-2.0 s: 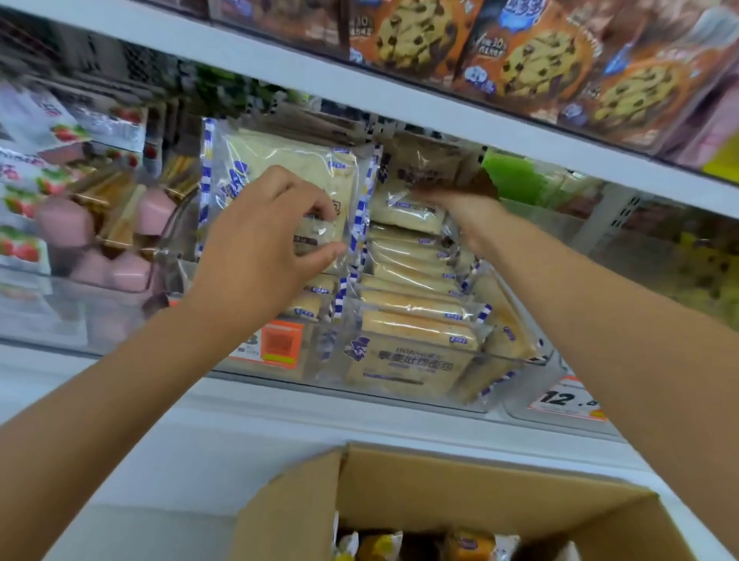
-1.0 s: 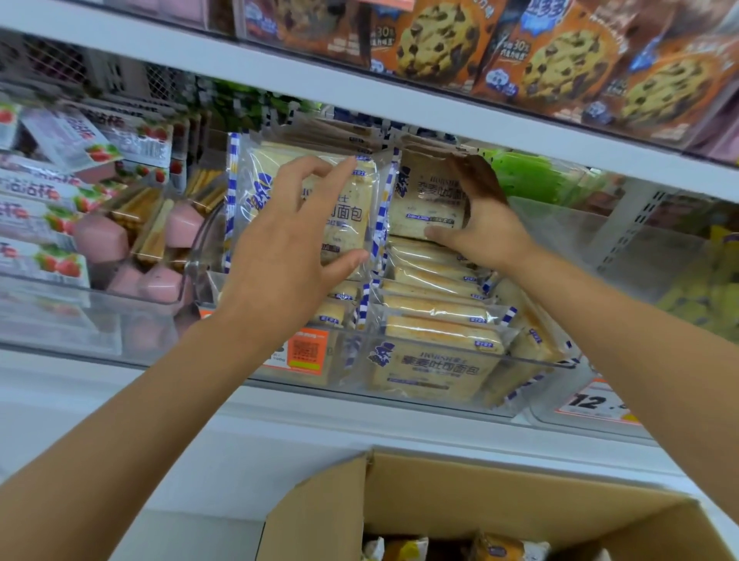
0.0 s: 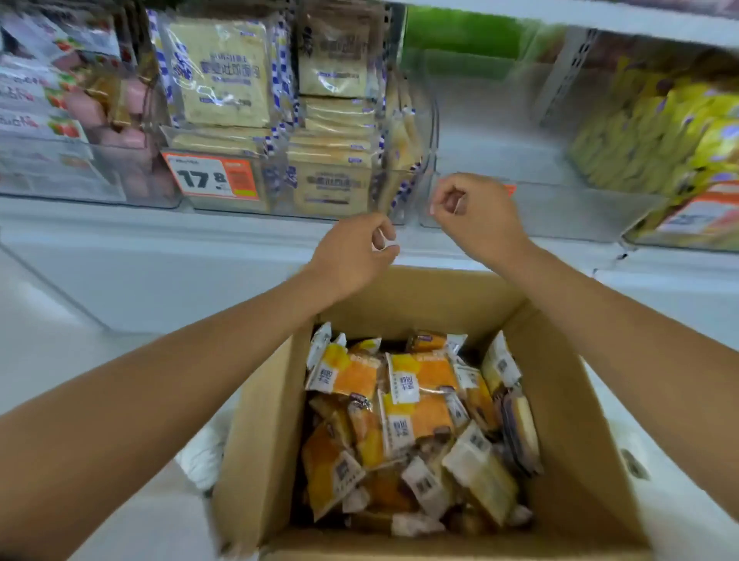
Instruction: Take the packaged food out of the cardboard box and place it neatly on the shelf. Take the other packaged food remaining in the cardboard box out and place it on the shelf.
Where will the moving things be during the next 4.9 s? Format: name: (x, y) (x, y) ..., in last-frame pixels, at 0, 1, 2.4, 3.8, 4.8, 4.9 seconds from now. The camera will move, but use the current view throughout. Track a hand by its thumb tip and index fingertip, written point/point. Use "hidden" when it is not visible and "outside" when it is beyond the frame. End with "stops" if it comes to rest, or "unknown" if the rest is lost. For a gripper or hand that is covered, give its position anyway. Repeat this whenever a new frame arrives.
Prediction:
white toast packet with blue striped edges: (522, 430) (429, 357) (381, 327) (401, 302) (397, 274) (403, 260)
orange toast packet: (421, 372) (421, 372) (438, 362) (435, 344) (446, 274) (454, 268)
left hand: (398, 247)/(392, 242) (427, 381)/(418, 353) (363, 314)/(363, 309) (413, 321)/(403, 297) (385, 245)/(402, 259) (397, 232)/(408, 248)
right hand: (441, 212)/(435, 212) (446, 343)/(441, 336) (457, 357)/(447, 342) (418, 314)/(414, 306) (468, 239)/(449, 258) (462, 249)/(445, 253)

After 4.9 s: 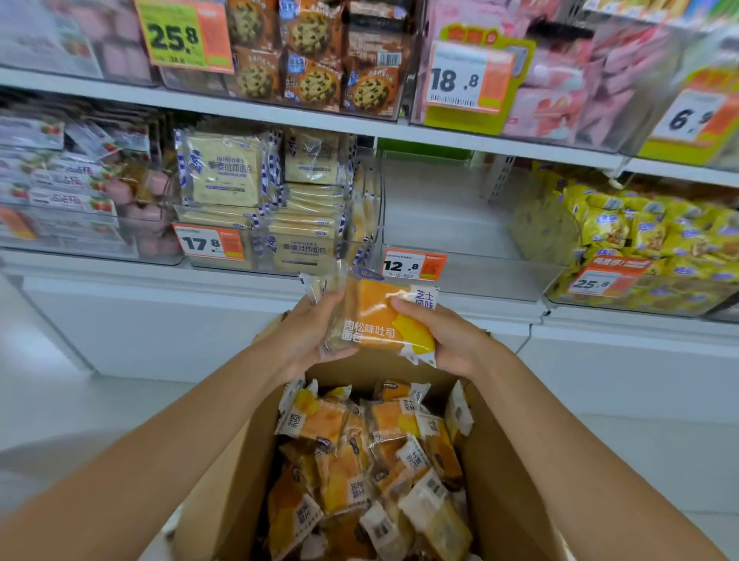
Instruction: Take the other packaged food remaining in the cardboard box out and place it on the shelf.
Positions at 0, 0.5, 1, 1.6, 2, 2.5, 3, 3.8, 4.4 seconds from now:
white toast packet with blue striped edges: (329, 308) (348, 204) (334, 194) (333, 196) (334, 196) (334, 197) (337, 194) (315, 196) (311, 167)
orange toast packet: (390, 318) (457, 217) (418, 203) (413, 208) (404, 208) (405, 208) (406, 207) (417, 216) (417, 216)
left hand: (344, 289)/(356, 301) (354, 192)/(339, 198) (348, 171)/(303, 169) (341, 177)/(297, 171) (341, 180)/(310, 181) (336, 185)/(322, 186) (335, 183)/(317, 182) (307, 179)/(280, 169) (268, 194)/(258, 163)
right hand: (391, 303)/(386, 306) (456, 208)/(456, 214) (411, 201)/(428, 194) (407, 213)/(423, 169) (401, 232)/(406, 182) (404, 230)/(400, 181) (394, 223)/(398, 179) (322, 197)/(347, 154) (303, 180)/(329, 153)

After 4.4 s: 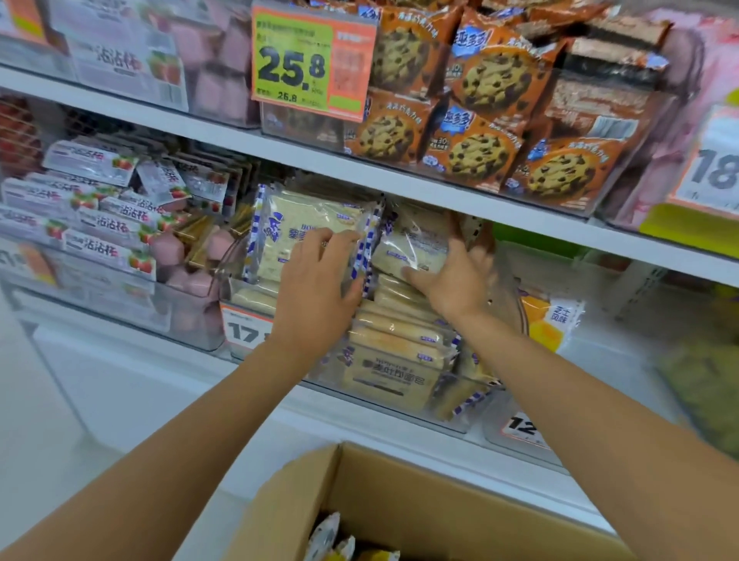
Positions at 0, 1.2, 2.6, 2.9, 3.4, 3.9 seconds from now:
left hand: (356, 280)/(353, 237) (399, 391)/(398, 383) outside outside outside outside/(384, 559)
right hand: (403, 266)/(442, 235) (441, 381)/(434, 376) outside outside outside outside

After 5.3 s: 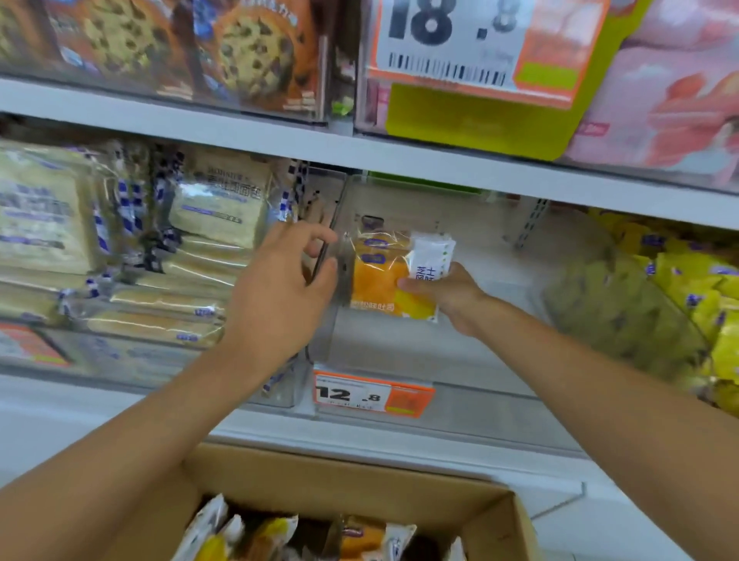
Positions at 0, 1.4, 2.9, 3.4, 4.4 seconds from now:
orange toast packet: (390, 243) (389, 275) hidden hidden hidden
orange toast packet: (396, 281) (401, 259) stops
left hand: (332, 257)/(335, 238) (332, 456)/(317, 465) outside outside (192, 555)/outside
right hand: (391, 282)/(420, 268) (378, 510)/(388, 499) outside outside outside/(368, 498)

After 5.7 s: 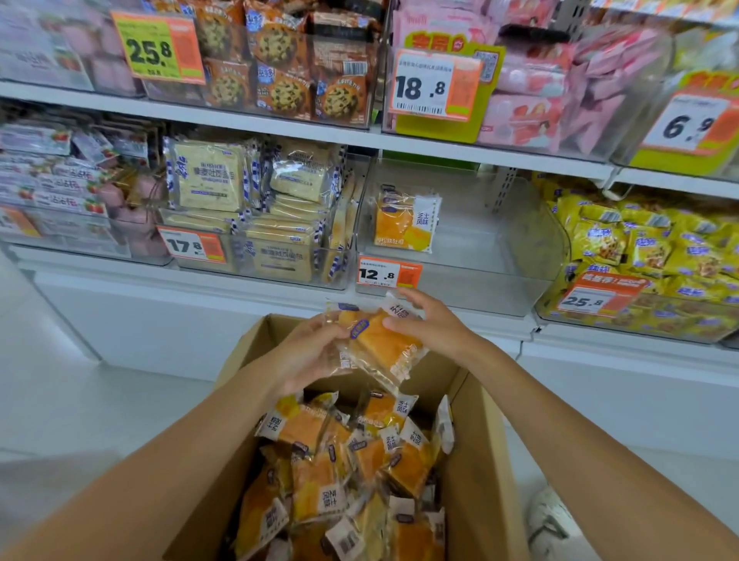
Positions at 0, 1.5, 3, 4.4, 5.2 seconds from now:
orange toast packet: (344, 345) (398, 218) hidden hidden hidden
orange toast packet: (383, 341) (397, 248) (404, 233) stops
orange toast packet: (294, 423) (294, 423) (294, 423) (322, 432) (285, 396)
orange toast packet: (319, 486) (319, 486) (319, 486) (319, 486) (336, 446)
left hand: (355, 336)/(363, 328) (367, 206)/(361, 195) (363, 292)/(358, 301) (319, 400)/(311, 397) (279, 379)/(283, 375)
right hand: (382, 320)/(389, 288) (395, 243)/(424, 201) (393, 313)/(391, 307) (341, 423)/(342, 418) (343, 455)/(348, 441)

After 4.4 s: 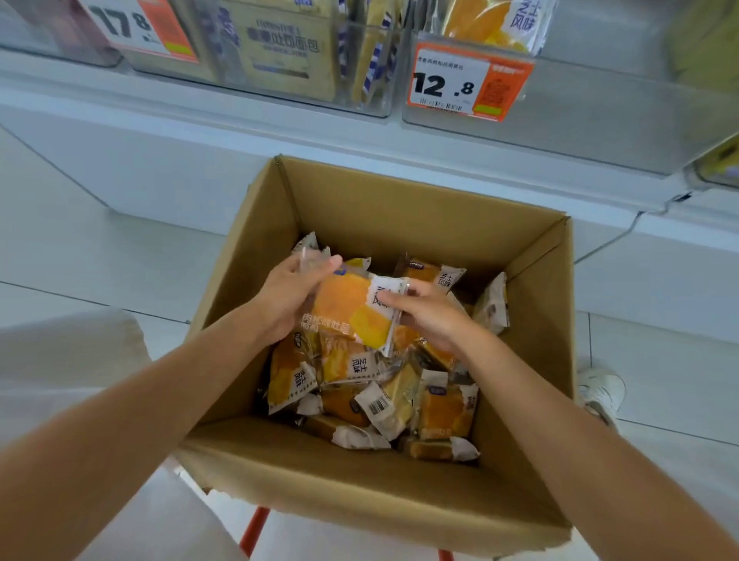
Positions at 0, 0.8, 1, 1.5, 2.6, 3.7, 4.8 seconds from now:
orange toast packet: (352, 307) (305, 263) (332, 244) (437, 46) outside (504, 2) hidden
orange toast packet: (349, 361) (367, 320) (413, 283) (505, 124) (483, 35) (510, 36) hidden
orange toast packet: hidden (360, 306) (360, 306) (360, 306) (360, 306) (360, 306) (337, 311)
left hand: (348, 274)/(338, 268) (296, 244)/(301, 239) (335, 212)/(337, 225) (507, 79)/(488, 60) outside (314, 291)/(310, 288) (331, 306)/(330, 306)
right hand: (375, 300)/(376, 292) (376, 330)/(381, 314) (426, 273)/(415, 253) (496, 140)/(520, 71) (498, 62)/outside (387, 319)/(391, 295) (381, 317)/(376, 298)

